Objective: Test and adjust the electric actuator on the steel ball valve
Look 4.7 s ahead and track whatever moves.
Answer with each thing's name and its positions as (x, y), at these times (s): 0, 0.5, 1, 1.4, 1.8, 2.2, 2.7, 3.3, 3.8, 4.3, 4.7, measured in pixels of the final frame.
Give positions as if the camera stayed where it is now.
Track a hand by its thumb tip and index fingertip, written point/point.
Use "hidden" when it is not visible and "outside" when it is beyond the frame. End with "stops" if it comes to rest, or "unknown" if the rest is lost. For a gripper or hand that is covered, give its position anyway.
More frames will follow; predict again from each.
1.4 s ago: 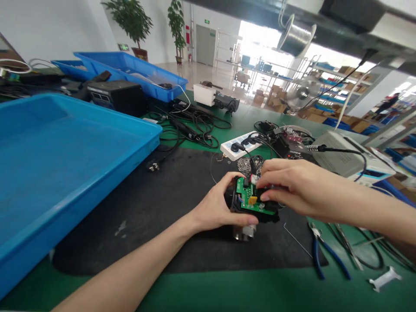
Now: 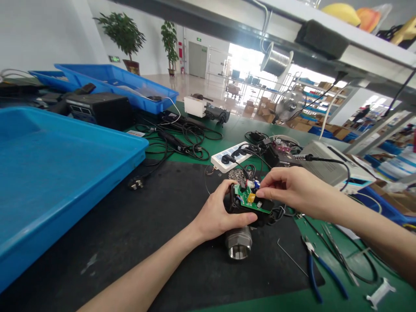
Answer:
black electric actuator with green circuit board on steel ball valve: (247, 211) (246, 212) (245, 210) (243, 205) (242, 202) (242, 203) (242, 203) (242, 204) stops
left hand: (257, 218)/(244, 188) (255, 219)/(244, 189) (253, 213)/(243, 187) (248, 204)/(239, 185) (248, 200)/(238, 184) (247, 201)/(238, 184) (247, 200)/(238, 184) (248, 202)/(238, 184) (248, 205)/(239, 185) stops
right hand: (255, 193)/(262, 195) (258, 195)/(255, 194) (256, 191)/(254, 192) (254, 183)/(249, 185) (252, 179)/(247, 186) (252, 180)/(246, 186) (251, 181)/(244, 182) (252, 181)/(247, 185) (253, 183)/(249, 186) (251, 185)/(245, 187) (248, 186)/(246, 188)

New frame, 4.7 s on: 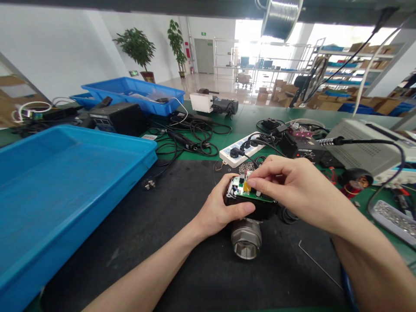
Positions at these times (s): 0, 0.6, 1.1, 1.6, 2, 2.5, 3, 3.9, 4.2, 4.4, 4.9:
black electric actuator with green circuit board on steel ball valve: (248, 205) (248, 203) (256, 217) (261, 225) (260, 226) (261, 227) (260, 227) (260, 227) (258, 225) (253, 221) (247, 213)
left hand: (255, 207)/(245, 181) (256, 206)/(245, 180) (269, 233)/(251, 187) (277, 256)/(256, 195) (275, 257)/(255, 195) (275, 260)/(255, 196) (274, 259)/(256, 196) (273, 259)/(255, 197) (270, 253)/(253, 193) (265, 240)/(251, 190) (258, 227)/(247, 186)
right hand: (251, 182)/(249, 186) (255, 178)/(254, 181) (272, 202)/(275, 201) (285, 220)/(298, 230) (285, 225)/(281, 224) (283, 221)/(279, 220) (284, 224)/(285, 228) (279, 223)/(282, 225) (275, 221)/(280, 219) (271, 213)/(278, 217) (264, 201)/(259, 196)

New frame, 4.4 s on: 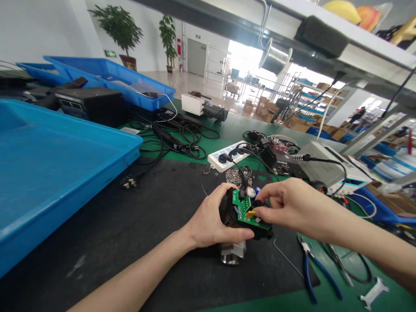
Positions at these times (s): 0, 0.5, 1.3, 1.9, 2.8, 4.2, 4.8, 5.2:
black electric actuator with green circuit board on steel ball valve: (243, 219) (238, 213) (240, 211) (240, 214) (238, 210) (238, 209) (238, 220) (244, 227)
left hand: (253, 235)/(241, 193) (248, 224)/(238, 189) (248, 223)/(239, 188) (249, 225)/(240, 189) (245, 216)/(237, 187) (244, 215)/(236, 187) (241, 236)/(239, 193) (243, 226)/(241, 184)
right hand: (259, 212)/(264, 216) (254, 202)/(249, 199) (249, 197)/(259, 206) (256, 204)/(248, 204) (248, 194)/(250, 200) (246, 191)/(253, 199) (249, 212)/(247, 212) (252, 239)/(248, 209)

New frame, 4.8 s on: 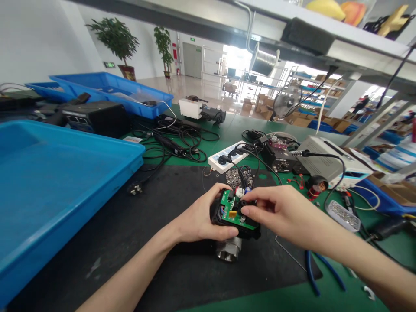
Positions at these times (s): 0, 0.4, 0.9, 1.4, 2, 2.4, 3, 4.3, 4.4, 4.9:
black electric actuator with green circuit board on steel ball valve: (235, 218) (241, 224) (240, 229) (239, 226) (240, 226) (241, 227) (249, 221) (248, 227) stops
left hand: (238, 234)/(236, 193) (238, 224)/(236, 185) (248, 220)/(245, 211) (249, 216)/(246, 214) (249, 217)/(250, 216) (247, 219)/(246, 216) (246, 216)/(244, 214) (250, 217)/(252, 211) (249, 219)/(250, 212) (252, 221)/(250, 218)
right hand: (245, 210)/(243, 210) (249, 236)/(244, 208) (245, 234)/(252, 207) (237, 240)/(261, 197) (237, 240)/(261, 197) (238, 242)/(262, 198) (249, 232)/(262, 194) (250, 241)/(260, 195) (249, 243)/(259, 196) (248, 243)/(259, 196)

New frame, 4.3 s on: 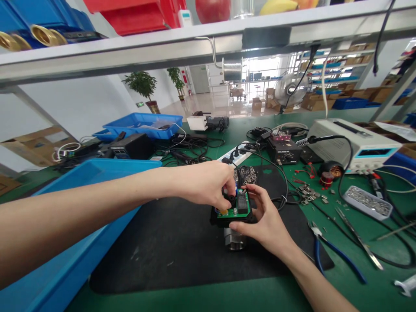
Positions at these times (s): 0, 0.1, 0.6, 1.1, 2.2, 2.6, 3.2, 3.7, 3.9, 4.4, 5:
black electric actuator with green circuit board on steel ball valve: (233, 215) (231, 215) (231, 214) (230, 215) (231, 215) (230, 215) (230, 215) (231, 215) (230, 214) (234, 200) (231, 192)
left hand: (228, 205)/(232, 200) (227, 207)/(231, 201) (229, 208)/(229, 206) (227, 204)/(230, 205) (225, 207)/(228, 206) (227, 208)/(230, 207) (228, 206)/(233, 204) (228, 203)/(233, 200) (227, 188)/(226, 190) (212, 169)/(218, 167) (225, 183)/(222, 175)
right hand: (232, 225)/(246, 187) (231, 227)/(245, 188) (230, 228)/(244, 188) (230, 226)/(243, 188) (230, 226)/(244, 189) (230, 227)/(244, 189) (230, 227)/(244, 189) (230, 228)/(244, 189) (231, 227)/(244, 189) (235, 199)/(246, 179) (232, 183)/(242, 174)

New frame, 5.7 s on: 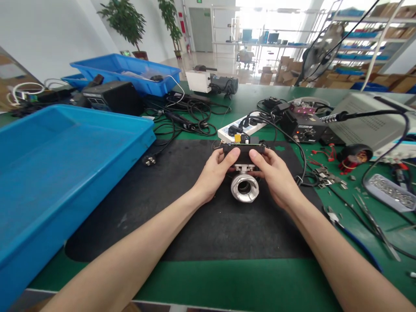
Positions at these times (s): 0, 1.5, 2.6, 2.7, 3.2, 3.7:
black electric actuator with green circuit board on steel ball valve: (244, 162) (234, 174) (211, 183) (211, 184) (230, 185) (231, 194)
thin L-shaped metal hex key: (314, 235) (314, 235) (314, 235) (314, 235) (314, 235) (303, 222)
left hand: (237, 149)/(238, 148) (213, 191)/(218, 151) (191, 209)/(218, 159) (196, 212)/(218, 158) (242, 219)/(218, 157) (244, 231)/(213, 162)
right hand: (251, 151)/(251, 147) (226, 191)/(255, 167) (226, 230)/(229, 226) (227, 229)/(231, 229) (279, 224)/(283, 239) (314, 233)/(314, 230)

